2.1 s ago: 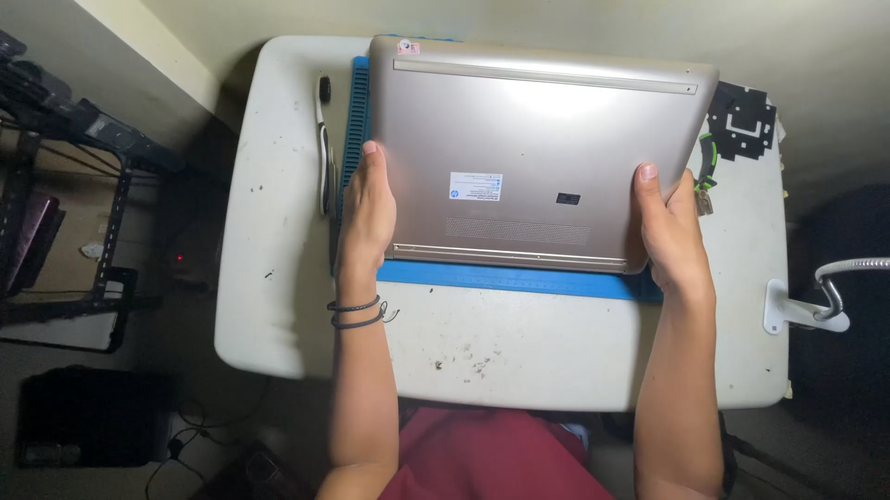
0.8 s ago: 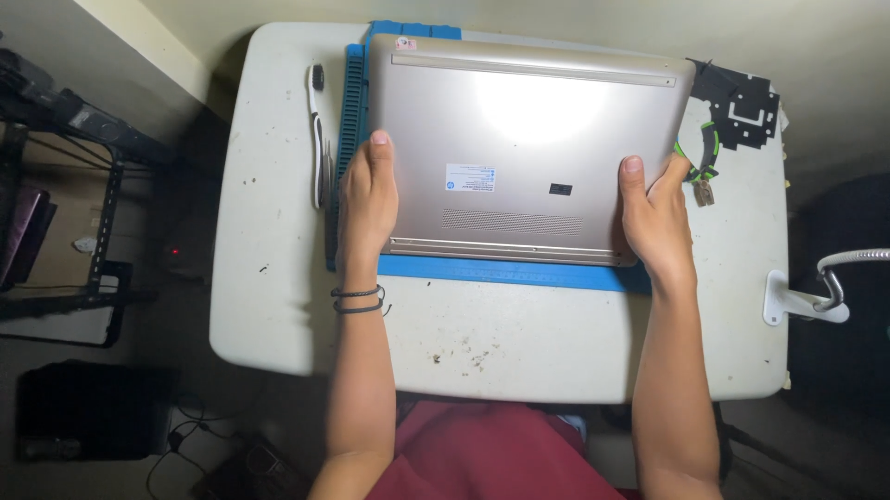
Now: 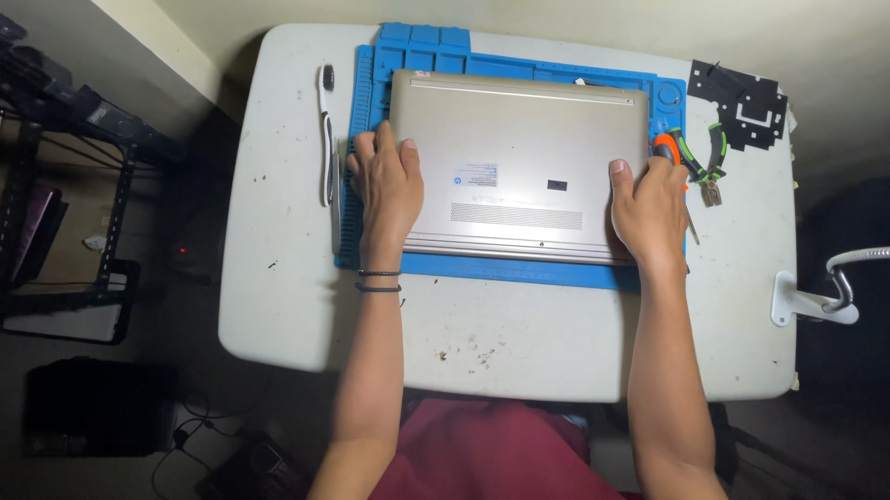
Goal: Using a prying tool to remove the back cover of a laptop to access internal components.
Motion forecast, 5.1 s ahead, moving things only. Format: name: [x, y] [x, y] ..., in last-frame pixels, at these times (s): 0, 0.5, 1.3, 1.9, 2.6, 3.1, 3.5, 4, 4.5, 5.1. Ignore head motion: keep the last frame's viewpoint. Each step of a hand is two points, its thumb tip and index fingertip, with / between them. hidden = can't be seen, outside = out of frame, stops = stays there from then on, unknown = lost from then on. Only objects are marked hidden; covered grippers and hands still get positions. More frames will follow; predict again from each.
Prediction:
silver laptop: [517, 167] [518, 168] [542, 145] stops
left hand: [404, 143]/[386, 128] [413, 158]/[380, 151] [417, 182]/[380, 118] [484, 191]/[372, 125] [537, 195]/[448, 136] [538, 198]/[471, 137] [546, 196]/[474, 133] [545, 193]/[469, 129] [545, 188]/[458, 126] [546, 190]/[468, 129]
right hand: [625, 160]/[652, 165] [625, 182]/[656, 178] [719, 159]/[683, 130] [727, 157]/[686, 133] [708, 175]/[719, 159] [668, 183]/[681, 168] [665, 187]/[680, 175] [669, 192]/[683, 181] [661, 197]/[676, 189] [659, 198]/[677, 193]

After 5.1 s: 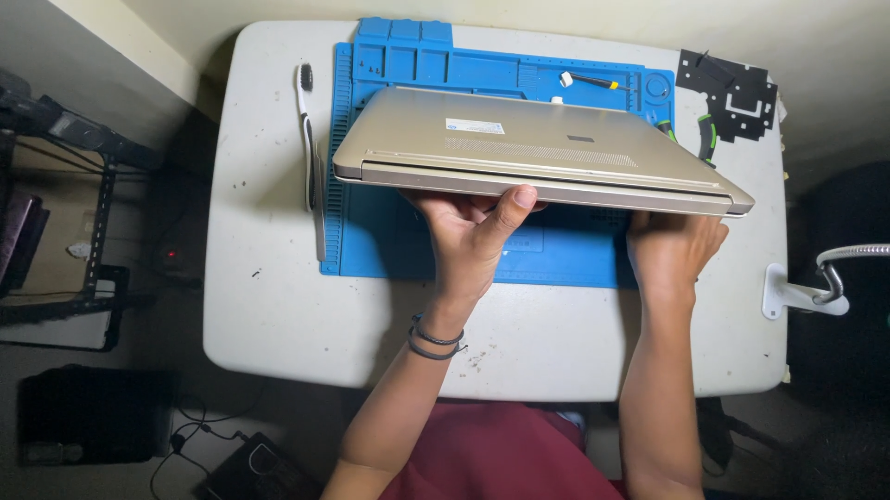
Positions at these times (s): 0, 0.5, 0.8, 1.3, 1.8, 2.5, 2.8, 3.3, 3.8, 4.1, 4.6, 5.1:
metal prying tool: hidden hidden hidden hidden [737, 188] [657, 193] [653, 189] [652, 188] [663, 188] [670, 183] [628, 172] [610, 169]
left hand: [531, 195]/[450, 132] [530, 193]/[439, 132] [532, 192]/[427, 129] [529, 195]/[437, 129] [526, 192]/[452, 138] [526, 190]/[454, 136] [524, 185]/[451, 138] [492, 170]/[439, 154] [460, 153]/[457, 195] [455, 152]/[340, 111] [480, 186]/[354, 143] [482, 189]/[361, 149]
right hand: [648, 197]/[667, 191] [650, 193]/[657, 193] [656, 190]/[658, 196] [661, 195]/[654, 208] [734, 216]/[737, 213] [677, 171]/[663, 186] [738, 191]/[650, 189] [731, 190]/[646, 183] [718, 176]/[663, 185] [720, 180]/[674, 178] [662, 158]/[622, 158] [619, 141]/[607, 158]

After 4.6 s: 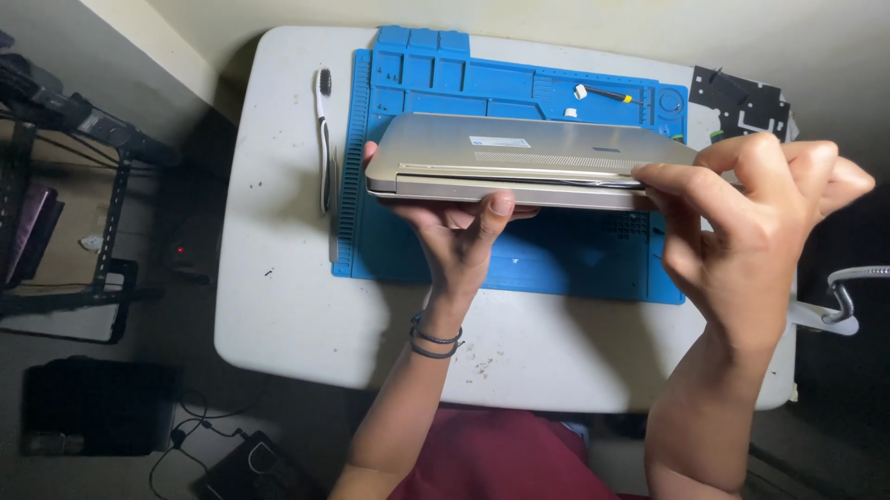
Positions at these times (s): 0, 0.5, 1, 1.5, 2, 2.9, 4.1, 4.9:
metal prying tool: [644, 185] [627, 181] [612, 186] [541, 196] [514, 191] [550, 208] [524, 197] [497, 206]
left hand: [499, 194]/[374, 147] [501, 196]/[382, 154] [497, 198]/[379, 158] [497, 201]/[379, 159] [500, 198]/[381, 156] [503, 195]/[385, 150] [510, 200]/[388, 155] [528, 209]/[393, 161]
right hand: [679, 172]/[639, 171] [637, 154]/[625, 170] [638, 147]/[617, 182] [583, 159]/[544, 188] [593, 193]/[522, 187] [638, 211]/[566, 226] [599, 195]/[534, 190] [584, 237]/[510, 213]

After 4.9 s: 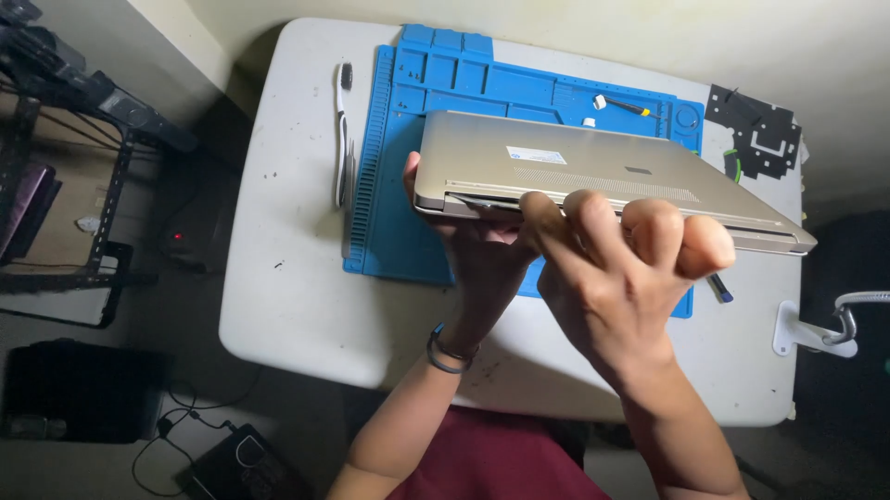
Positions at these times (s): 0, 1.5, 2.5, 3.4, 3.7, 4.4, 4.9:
silver laptop: [595, 178] [589, 168] [594, 166] [599, 165] [600, 165] [599, 160] [607, 159]
metal prying tool: [531, 211] [531, 185] [537, 187] [498, 199] [499, 198] [509, 189] [508, 181]
left hand: [555, 216]/[422, 160] [541, 196]/[425, 138] [550, 195]/[424, 137] [553, 180]/[427, 130] [555, 182]/[424, 135] [552, 177]/[425, 121] [549, 166]/[433, 110]
right hand: [619, 247]/[543, 219] [562, 181]/[525, 183] [606, 188]/[542, 186] [561, 212]/[522, 199] [565, 198]/[527, 214] [587, 175]/[532, 194] [584, 174]/[541, 203]

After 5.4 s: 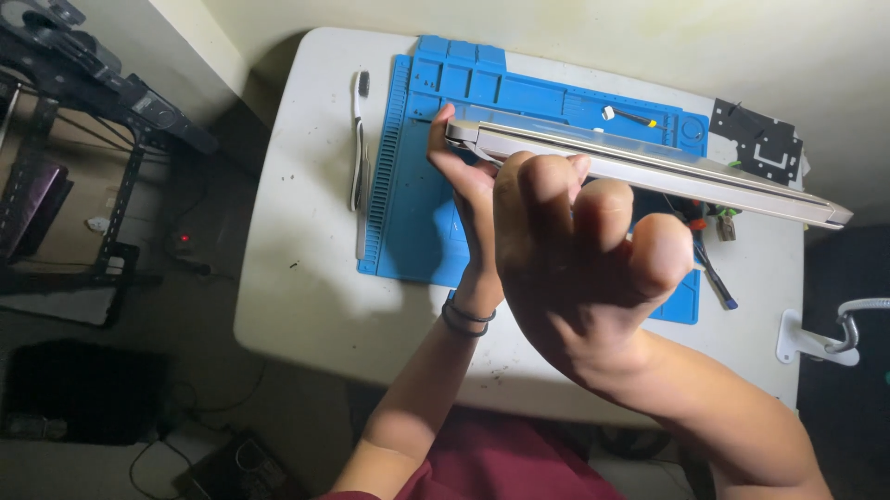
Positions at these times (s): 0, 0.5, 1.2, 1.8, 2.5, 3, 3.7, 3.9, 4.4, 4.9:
silver laptop: [633, 161] [634, 159] [610, 181] [593, 173] [600, 169] [595, 172] [601, 173] [599, 171] [593, 170] [593, 166]
metal prying tool: [501, 162] [529, 161] [775, 206] outside [780, 199] [773, 227] [782, 228] [785, 229] [790, 223] [845, 266]
left hand: [579, 170]/[454, 116] [568, 158]/[461, 106] [536, 186]/[452, 146] [488, 159]/[421, 137] [655, 205]/[665, 194] [648, 222]/[652, 202] [657, 218]/[662, 200] [655, 215]/[663, 201] [680, 219]/[659, 198] [684, 209]/[666, 187]
right hand: [430, 157]/[549, 201] [614, 187]/[560, 184] [787, 210]/[768, 210] [882, 215]/[833, 213] [864, 224]/[754, 205] [772, 221]/[778, 221] [780, 226]/[784, 228] [798, 222]/[799, 233] [806, 194]/[805, 228] [884, 254]/[860, 279]

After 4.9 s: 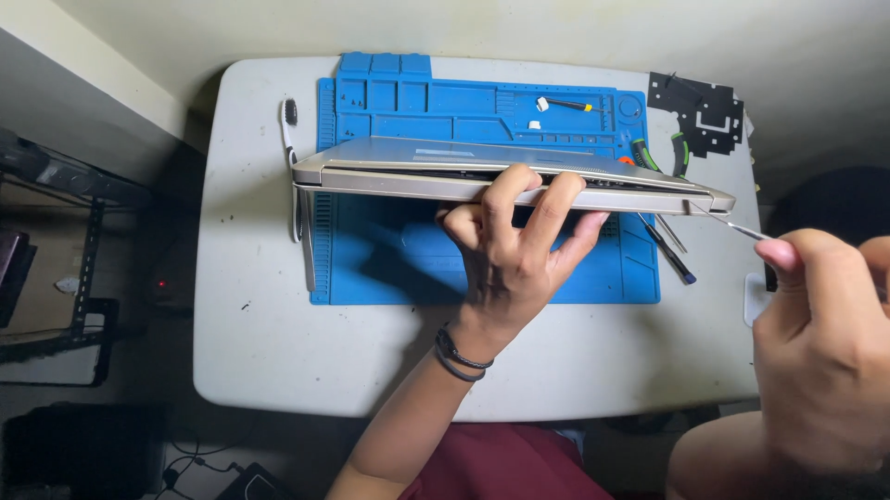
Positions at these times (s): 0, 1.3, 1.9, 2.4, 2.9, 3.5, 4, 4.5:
metal prying tool: [765, 239] [744, 235] [800, 239] [797, 247] [795, 266] [801, 266] [805, 266] [790, 244]
right hand: [797, 223]/[782, 250] [771, 215]/[728, 206] outside/[851, 260] [888, 292]/[830, 285] [864, 312]/[840, 288] [876, 309]/[843, 288] [856, 294]/[839, 280] outside/[833, 265]

